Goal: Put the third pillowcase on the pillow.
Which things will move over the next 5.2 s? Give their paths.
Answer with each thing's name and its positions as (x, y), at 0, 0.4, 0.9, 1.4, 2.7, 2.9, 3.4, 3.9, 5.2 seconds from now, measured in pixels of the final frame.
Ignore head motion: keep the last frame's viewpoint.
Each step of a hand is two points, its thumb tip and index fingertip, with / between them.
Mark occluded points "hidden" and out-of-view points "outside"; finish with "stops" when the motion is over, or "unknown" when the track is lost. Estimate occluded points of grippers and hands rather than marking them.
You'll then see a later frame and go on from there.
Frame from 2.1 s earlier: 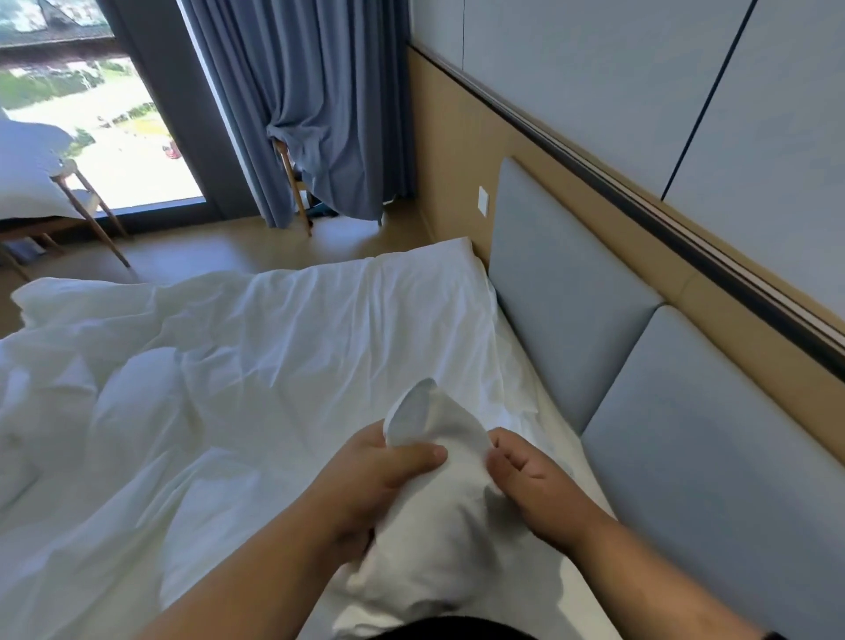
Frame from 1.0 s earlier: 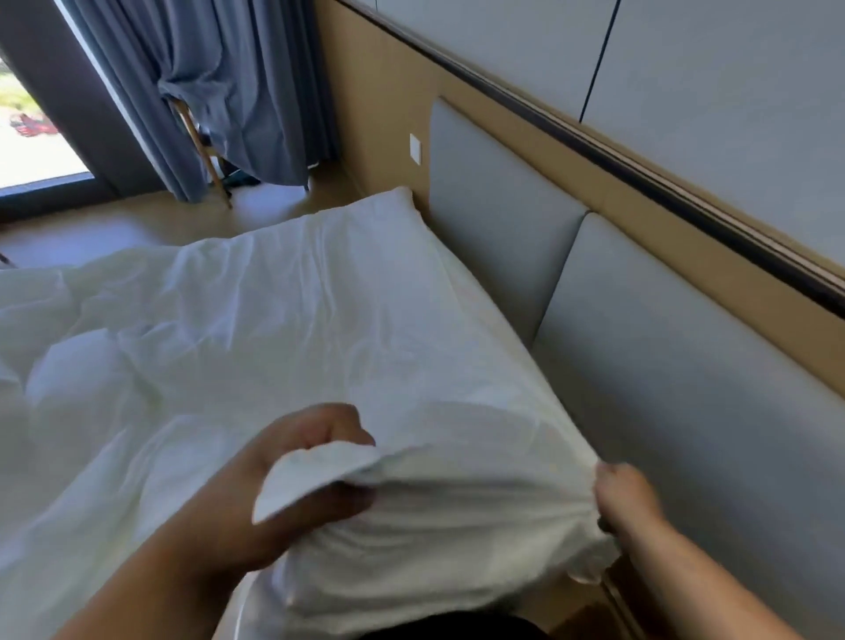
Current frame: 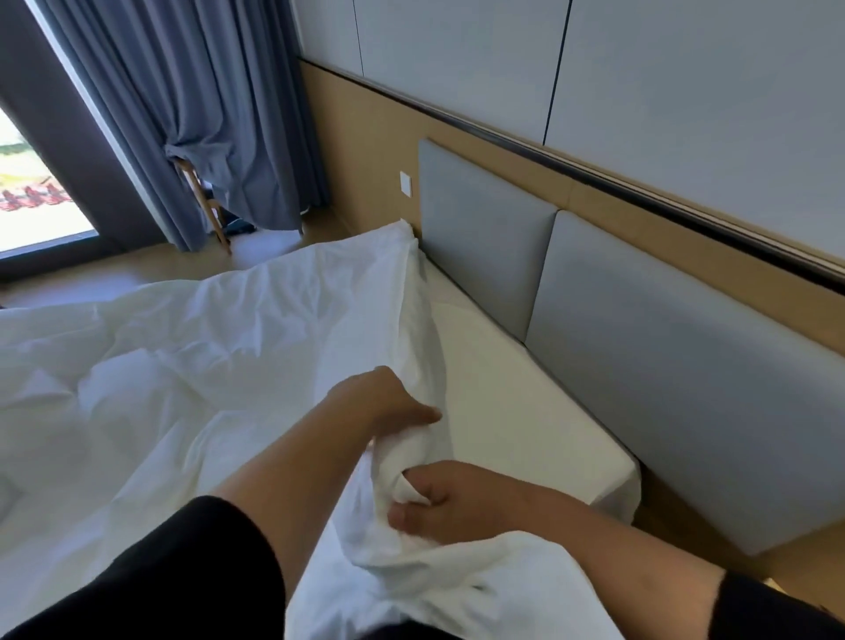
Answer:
white duvet cover: (277, 396) (343, 353) (444, 335) (508, 344) (281, 464) (301, 465) (309, 470) (284, 418) (313, 373)
white quilted duvet insert: (53, 501) (131, 433) hidden hidden (106, 442) stops
left hand: (441, 411)/(386, 401) (444, 311)/(433, 303) (546, 393)/(533, 399) (591, 377)/(585, 379) (245, 599)/(215, 545) (244, 587)/(227, 531) (250, 607)/(234, 623) (194, 567)/(194, 559) (231, 391)/(238, 382)
right hand: (390, 507)/(417, 525) (497, 467)/(482, 422) (612, 475)/(586, 446) (700, 473)/(700, 475) (369, 548)/(373, 486) (395, 504)/(390, 479) (401, 530)/(384, 542) (368, 500)/(383, 497) (389, 364)/(394, 355)

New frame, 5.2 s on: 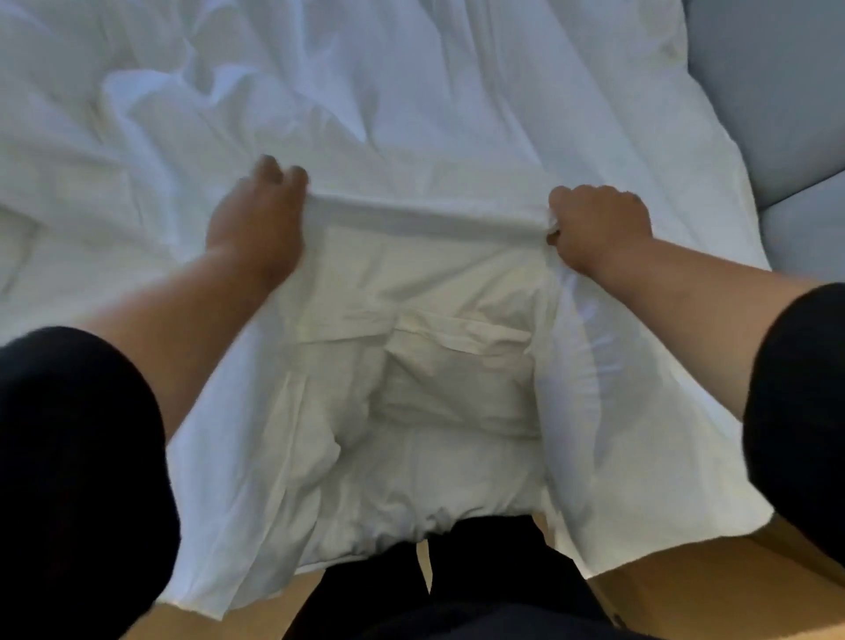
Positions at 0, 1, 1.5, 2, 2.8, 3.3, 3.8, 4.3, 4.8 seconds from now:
white duvet cover: (422, 211) (511, 254) (541, 243) (517, 260) (504, 361) (559, 409) outside (829, 469) (568, 417)
left hand: (278, 217)/(289, 195) (426, 386)/(421, 355) (521, 312)/(463, 259) (534, 366)/(525, 329) (533, 595)/(529, 499) (635, 606)/(614, 626) outside/(747, 574) outside (690, 602)/(738, 497)
right hand: (555, 227)/(568, 209) (607, 385)/(595, 371) (724, 349)/(771, 319) (545, 419)/(570, 381) outside/(662, 636) outside/(734, 635) outside outside outside

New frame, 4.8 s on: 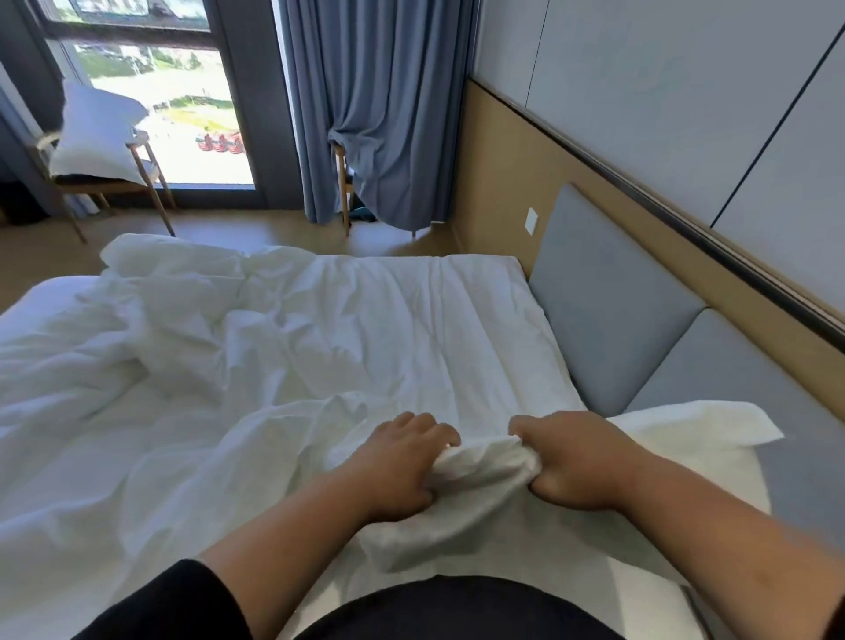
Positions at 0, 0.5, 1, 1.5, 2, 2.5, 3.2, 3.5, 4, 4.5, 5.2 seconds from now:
white duvet cover: (383, 376) (361, 345) (332, 357) (297, 360) (293, 351) (294, 341) (299, 340) (336, 341) (356, 363) (341, 341) (285, 374)
left hand: (439, 489)/(456, 444) (412, 446)/(413, 418) (394, 474)/(381, 481) (294, 473)/(281, 421) (251, 415)/(260, 412) (205, 401)/(226, 374) (317, 336)/(313, 348) (325, 348)/(335, 325) (382, 367)/(392, 343) (319, 411)/(359, 362) (277, 474)/(262, 465)
right hand: (515, 470)/(519, 447) (591, 462)/(610, 424) (408, 479)/(385, 411) (445, 415)/(448, 401) (412, 434)/(457, 414) (437, 397)/(488, 387) (418, 434)/(465, 429) (412, 445)/(468, 443) (400, 446)/(463, 461) (433, 446)/(486, 469) (422, 435)/(445, 412)

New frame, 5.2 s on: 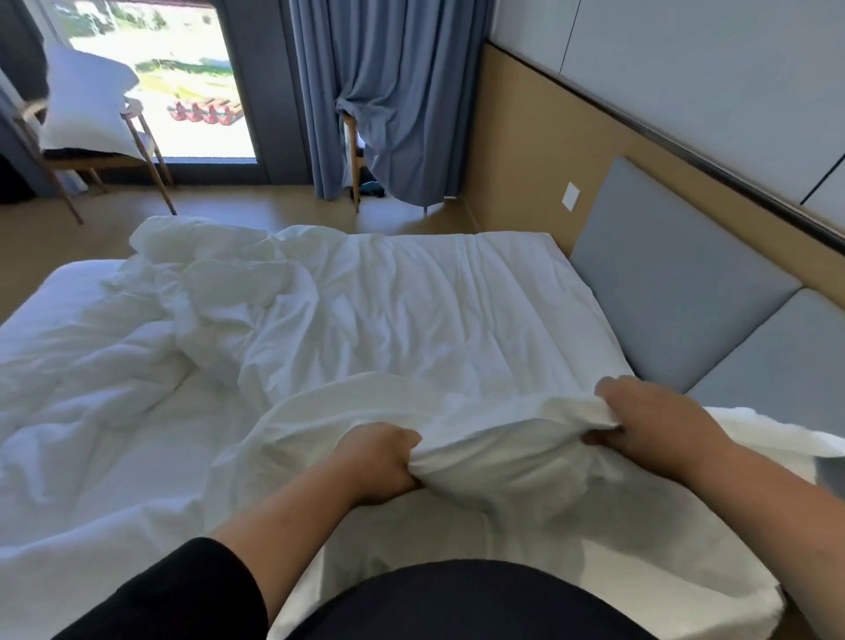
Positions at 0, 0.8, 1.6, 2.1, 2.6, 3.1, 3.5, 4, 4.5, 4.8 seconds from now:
white duvet cover: (422, 369) (415, 381) (387, 387) (331, 370) (326, 358) (340, 370) (344, 371) (384, 359) (402, 366) (400, 377)
left hand: (430, 473)/(410, 464) (377, 523)/(349, 505) (239, 543)/(205, 535) (87, 423)/(60, 428) (157, 344)/(149, 315) (249, 574)/(257, 549) (317, 476)/(298, 437) (375, 463)/(389, 405) (306, 482)/(310, 456) (269, 516)/(246, 532)
right hand: (582, 430)/(603, 406) (492, 426)/(498, 418) (466, 463)/(473, 454) (406, 436)/(407, 427) (434, 456)/(452, 446) (441, 422)/(446, 419) (436, 467)/(435, 421) (440, 476)/(456, 468) (454, 439)/(472, 447) (489, 432)/(481, 422)

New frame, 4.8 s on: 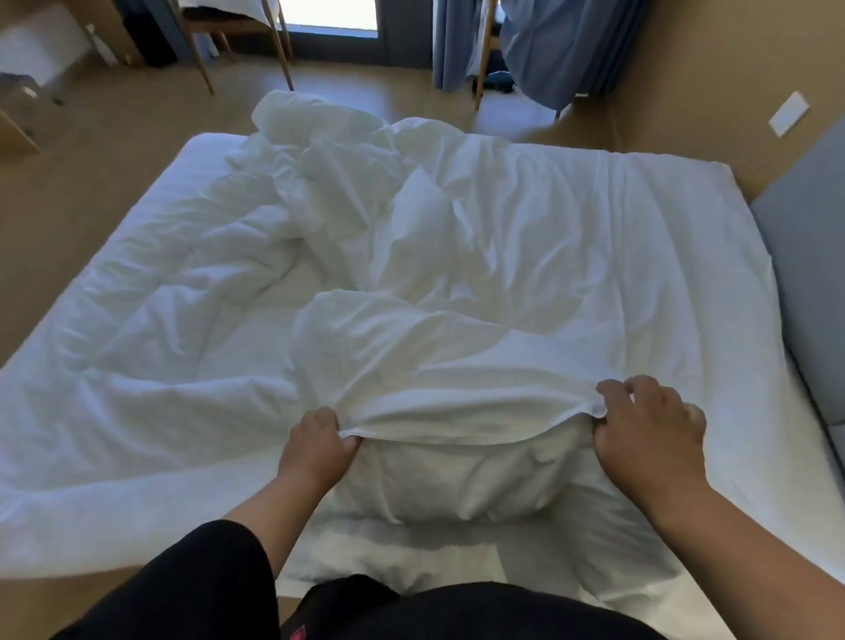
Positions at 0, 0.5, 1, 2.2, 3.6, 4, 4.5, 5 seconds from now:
white duvet cover: (515, 323) (455, 330) (408, 351) (399, 387) (290, 402) (257, 359) (257, 335) (95, 333)
white quilted duvet insert: (178, 343) (178, 343) (178, 343) (178, 343) (109, 371) (65, 356) (95, 339) outside
left hand: (357, 430)/(335, 437) (343, 488)/(342, 465) (309, 458)/(305, 449) (318, 433)/(333, 442) (189, 452)/(192, 464) (131, 440)/(159, 434) (121, 486)/(117, 433) (6, 344)/(31, 369)
right hand: (618, 418)/(608, 402) (388, 519)/(388, 508) (374, 455)/(388, 453) (366, 526)/(365, 512) (265, 508)/(254, 496) (160, 411)/(152, 436) (160, 374)/(172, 376) outside/(55, 365)

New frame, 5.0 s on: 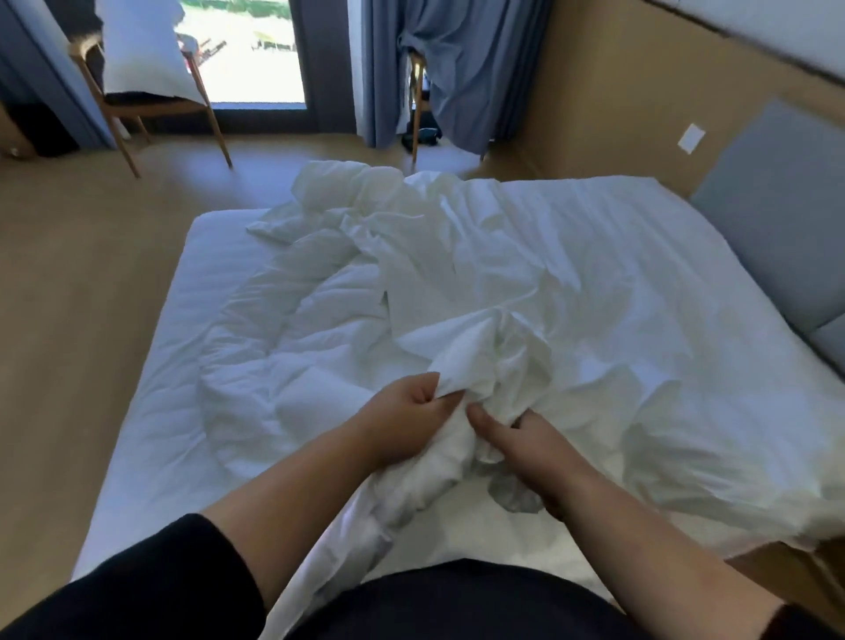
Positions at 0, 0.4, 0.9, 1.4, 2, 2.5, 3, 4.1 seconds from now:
white duvet cover: (554, 350) (591, 358) (584, 327) (551, 330) (493, 328) (507, 334) (506, 311) (685, 288)
white quilted duvet insert: (310, 363) (327, 343) (319, 340) (315, 359) (289, 353) (291, 342) (300, 332) (396, 308)
left hand: (462, 385)/(458, 410) (488, 425)/(479, 429) (479, 372)/(496, 375) (434, 433)/(419, 397) (285, 408)/(304, 403) (393, 397)/(395, 399) (340, 414)/(332, 349) (613, 289)/(586, 296)
right hand: (465, 408)/(465, 403) (511, 398)/(513, 405) (465, 354)/(460, 349) (483, 362)/(489, 382) (414, 367)/(399, 361) (383, 418)/(382, 379) (431, 335)/(447, 361) (672, 302)/(679, 286)

